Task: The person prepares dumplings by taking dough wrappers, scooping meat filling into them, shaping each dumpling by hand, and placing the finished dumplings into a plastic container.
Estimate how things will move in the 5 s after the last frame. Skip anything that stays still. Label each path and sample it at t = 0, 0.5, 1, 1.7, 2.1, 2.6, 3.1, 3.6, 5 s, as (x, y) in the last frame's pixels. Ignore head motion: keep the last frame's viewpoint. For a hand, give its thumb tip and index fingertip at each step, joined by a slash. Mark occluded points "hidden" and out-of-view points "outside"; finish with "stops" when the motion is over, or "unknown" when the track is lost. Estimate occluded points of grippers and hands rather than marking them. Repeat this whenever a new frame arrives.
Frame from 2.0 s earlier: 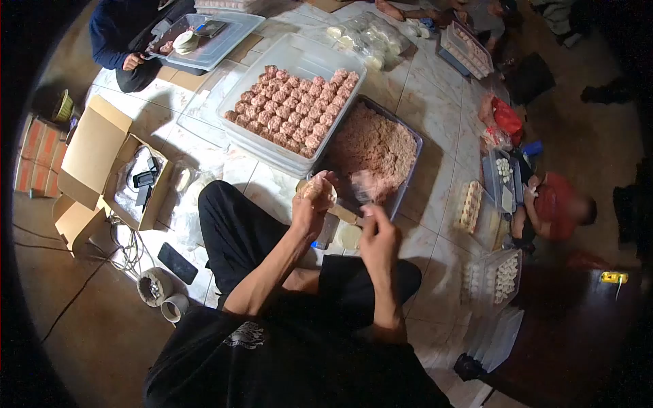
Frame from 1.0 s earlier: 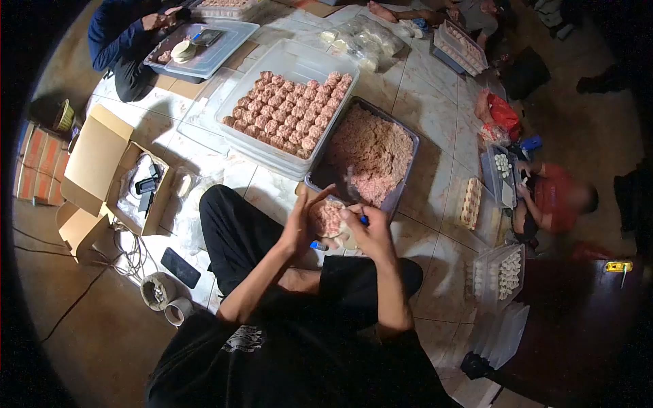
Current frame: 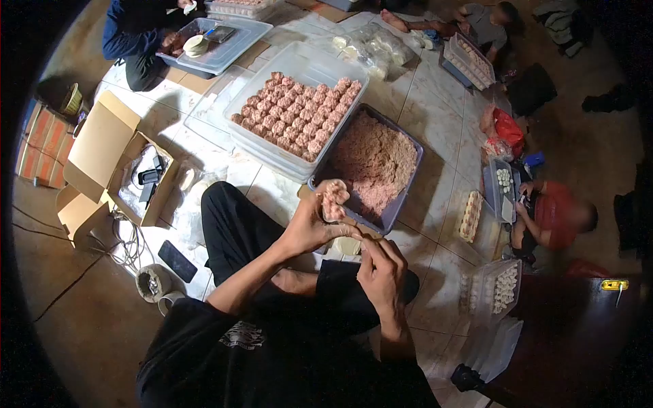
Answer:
metal fork with blue handle: (365, 240) (382, 232) (352, 239) (345, 238) (344, 233) (365, 237) (348, 233) (364, 240) (380, 201)
open-topped meat dumpling: (333, 200) (332, 216) (324, 207) (331, 216) (325, 218) (296, 223) (316, 226) hidden (317, 230)
left hand: (360, 227)/(348, 201) (353, 233)/(335, 217) (353, 224)/(330, 210) (341, 213)/(330, 208) (346, 227)/(328, 218) (322, 226)/(301, 229) (317, 234)/(320, 218) (324, 224)/(325, 232) (299, 195)/(312, 198)
right hand: (374, 244)/(373, 240) (379, 247)/(379, 237) (358, 250)/(357, 243) (366, 252)/(370, 252) (356, 244)/(358, 248) (360, 242)/(368, 238) (347, 243)/(347, 243) (366, 247)/(368, 246) (387, 202)/(386, 199)

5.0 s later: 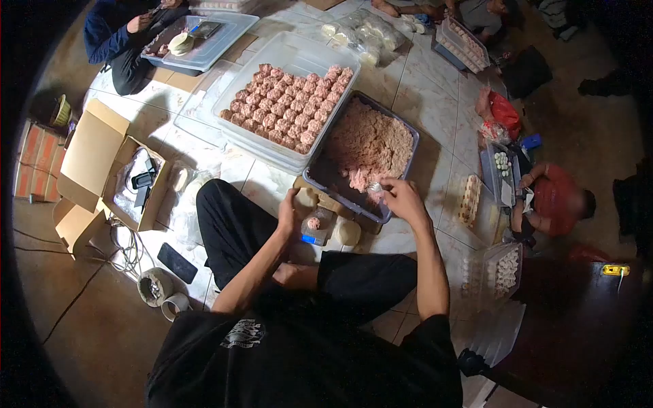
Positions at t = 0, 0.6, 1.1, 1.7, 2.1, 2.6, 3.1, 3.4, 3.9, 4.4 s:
metal fork with blue handle: (377, 190) (348, 214) (339, 213) (326, 221) (355, 214) (379, 207) (355, 249) (357, 235) (347, 243) (378, 237)
open-topped meat dumpling: (305, 201) (325, 200) (317, 208) (310, 212) (303, 207) (316, 207) (328, 215) (311, 214) (324, 226) (328, 219)
left hand: (294, 188)/(308, 190) (301, 175)/(330, 183) (296, 180)/(327, 193) (286, 184)/(321, 197) (284, 185)/(315, 194) (331, 225)/(330, 204) (354, 236)/(337, 215) (347, 231)/(328, 202) (352, 243)/(332, 221) (349, 238)/(334, 215)
right hand: (385, 191)/(383, 188) (354, 221)/(358, 223) (338, 224)/(342, 224) (335, 225)/(340, 225) (348, 222)/(357, 204) (374, 213)/(377, 206) (348, 238)/(346, 232) (365, 238)/(365, 232) (350, 250)/(349, 243) (371, 248)/(369, 243)

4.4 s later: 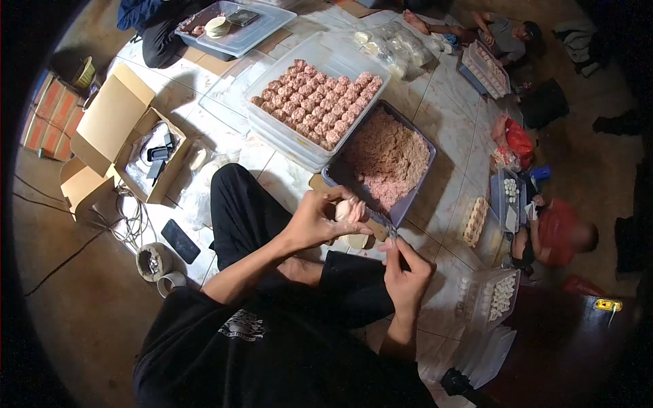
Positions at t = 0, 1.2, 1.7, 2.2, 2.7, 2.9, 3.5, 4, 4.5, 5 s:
metal fork with blue handle: (393, 237) (374, 235) (380, 223) (404, 229) (361, 235) (363, 235) (370, 237) (360, 242) (364, 235) (381, 203)
open-topped meat dumpling: (350, 212) (347, 208) (347, 209) (327, 196) (354, 218) (354, 220) (351, 229) (344, 226) (351, 224) (269, 188)
left hand: (368, 232)/(355, 210) (350, 219)/(345, 208) (342, 217)/(339, 203) (348, 214)/(342, 202) (354, 229)/(354, 218) (352, 225)/(350, 215) (364, 234)/(365, 215) (355, 245)/(354, 230) (367, 232)/(360, 220) (302, 191)/(287, 192)
right hand: (385, 246)/(384, 242) (383, 239)/(388, 249) (387, 227)/(389, 238) (406, 234)/(406, 236) (373, 242)/(378, 251) (371, 243)/(376, 248) (381, 242)/(386, 252) (372, 245)/(376, 244) (373, 243)/(376, 246) (386, 206)/(386, 206)

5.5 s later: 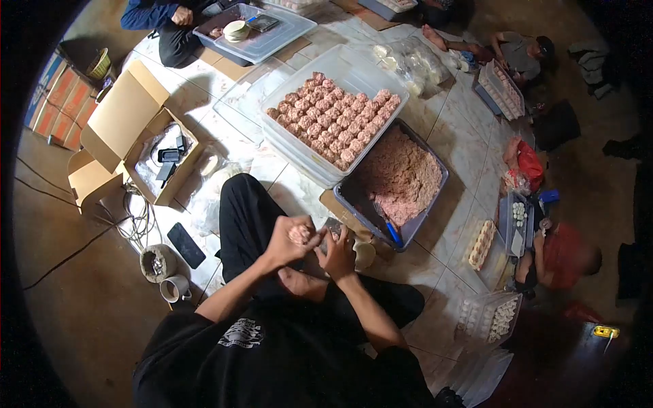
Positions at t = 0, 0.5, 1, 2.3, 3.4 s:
open-topped meat dumpling: (334, 237) (376, 85) hidden hidden hidden
open-topped meat dumpling: (300, 235) (332, 234) (328, 227) hidden hidden
left hand: (321, 235)/(309, 236) (330, 242)/(337, 229) (319, 206)/(313, 199) (302, 190)/(303, 194) (323, 221)/(327, 227)
right hand: (318, 247)/(327, 228) (382, 114)/(380, 105) (353, 82)/(360, 84) (355, 72)/(375, 83) (360, 258)/(360, 259)

